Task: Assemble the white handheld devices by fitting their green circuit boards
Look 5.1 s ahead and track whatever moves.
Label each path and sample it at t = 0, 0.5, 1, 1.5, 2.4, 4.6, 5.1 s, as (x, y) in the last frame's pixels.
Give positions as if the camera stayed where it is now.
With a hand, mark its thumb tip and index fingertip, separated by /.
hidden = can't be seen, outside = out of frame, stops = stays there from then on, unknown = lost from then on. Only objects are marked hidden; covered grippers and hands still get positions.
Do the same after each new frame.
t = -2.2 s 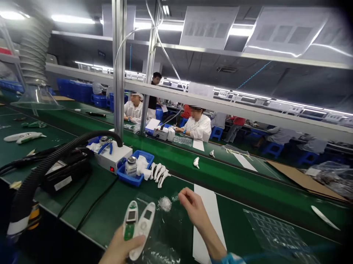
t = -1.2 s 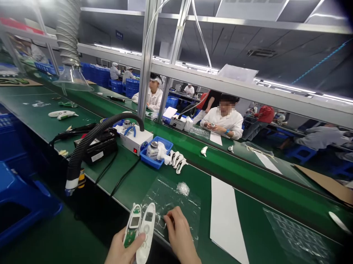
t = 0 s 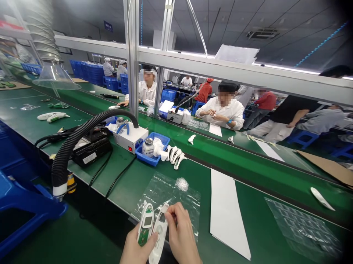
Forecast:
white thermometer body with green circuit board: (146, 224) (146, 224) (147, 222) (111, 228) (37, 233) hidden hidden
white front cover with display window: (159, 234) (159, 234) (160, 232) (130, 226) (57, 219) hidden hidden
small clear display lens: (163, 216) (163, 216) (165, 215) (133, 210) (55, 211) hidden hidden
left hand: (160, 229)/(157, 229) (159, 228)/(157, 227) (161, 228)/(157, 227) (116, 226)/(122, 219) (27, 221)/(47, 224) unknown
right hand: (168, 211)/(168, 221) (169, 211)/(168, 221) (168, 214)/(171, 220) (126, 220)/(124, 224) (69, 201)/(51, 220) unknown

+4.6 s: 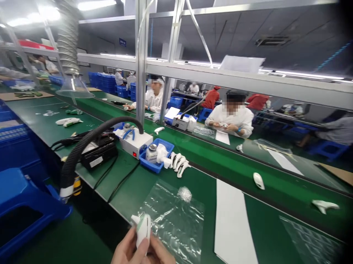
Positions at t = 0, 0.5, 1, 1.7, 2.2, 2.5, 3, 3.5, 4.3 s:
white thermometer body with green circuit board: hidden hidden (215, 227) (212, 227) (207, 233) (206, 232) (207, 217) (216, 217) (226, 154)
white front cover with display window: hidden hidden (220, 232) (213, 227) (209, 232) (208, 232) (209, 219) (217, 218) (225, 153)
white thermometer body with green circuit board: (324, 206) (324, 206) (324, 206) (324, 206) (324, 206) (324, 206) (324, 206) (324, 206) (249, 168)
white front cover with display window: (258, 180) (258, 180) (258, 180) (258, 180) (258, 180) (258, 180) (258, 180) (258, 180) (201, 154)

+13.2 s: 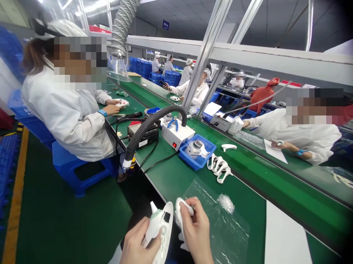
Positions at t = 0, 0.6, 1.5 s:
white thermometer body with green circuit board: (154, 225) (154, 230) (156, 235)
white front cover with display window: (164, 232) (163, 241) (169, 238)
white wiping cloth: (181, 216) (169, 218) (178, 248)
left hand: (159, 228)/(158, 227) (157, 232)/(157, 232) (162, 239)/(160, 236)
right hand: (182, 204)/(183, 211) (172, 219)/(170, 224) (179, 220)/(175, 219)

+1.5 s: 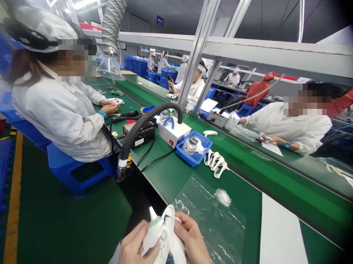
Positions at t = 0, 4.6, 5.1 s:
white thermometer body with green circuit board: (153, 232) (143, 226) (143, 219)
white front cover with display window: (165, 234) (160, 231) (159, 224)
white wiping cloth: (177, 243) hidden (212, 176)
left hand: (159, 235)/(157, 232) (158, 226)/(154, 235) unknown

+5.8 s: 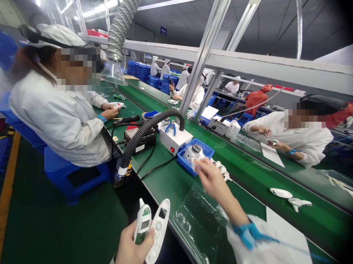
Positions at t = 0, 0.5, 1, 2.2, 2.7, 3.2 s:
white thermometer body with green circuit board: (142, 224) (145, 233) (142, 238) hidden hidden hidden
white front cover with display window: (158, 230) (160, 242) (159, 247) hidden hidden hidden
white wiping cloth: (199, 161) (167, 229) (184, 226) (171, 234) (182, 240) (182, 255)
left hand: (156, 225)/(154, 232) (156, 239)/(154, 244) (155, 241)/(154, 247) unknown
right hand: (196, 169)/(189, 167) (169, 240)/(168, 241) (197, 237)/(178, 228) (169, 253)/(166, 236) (185, 249)/(175, 245) (182, 234)/(173, 227)

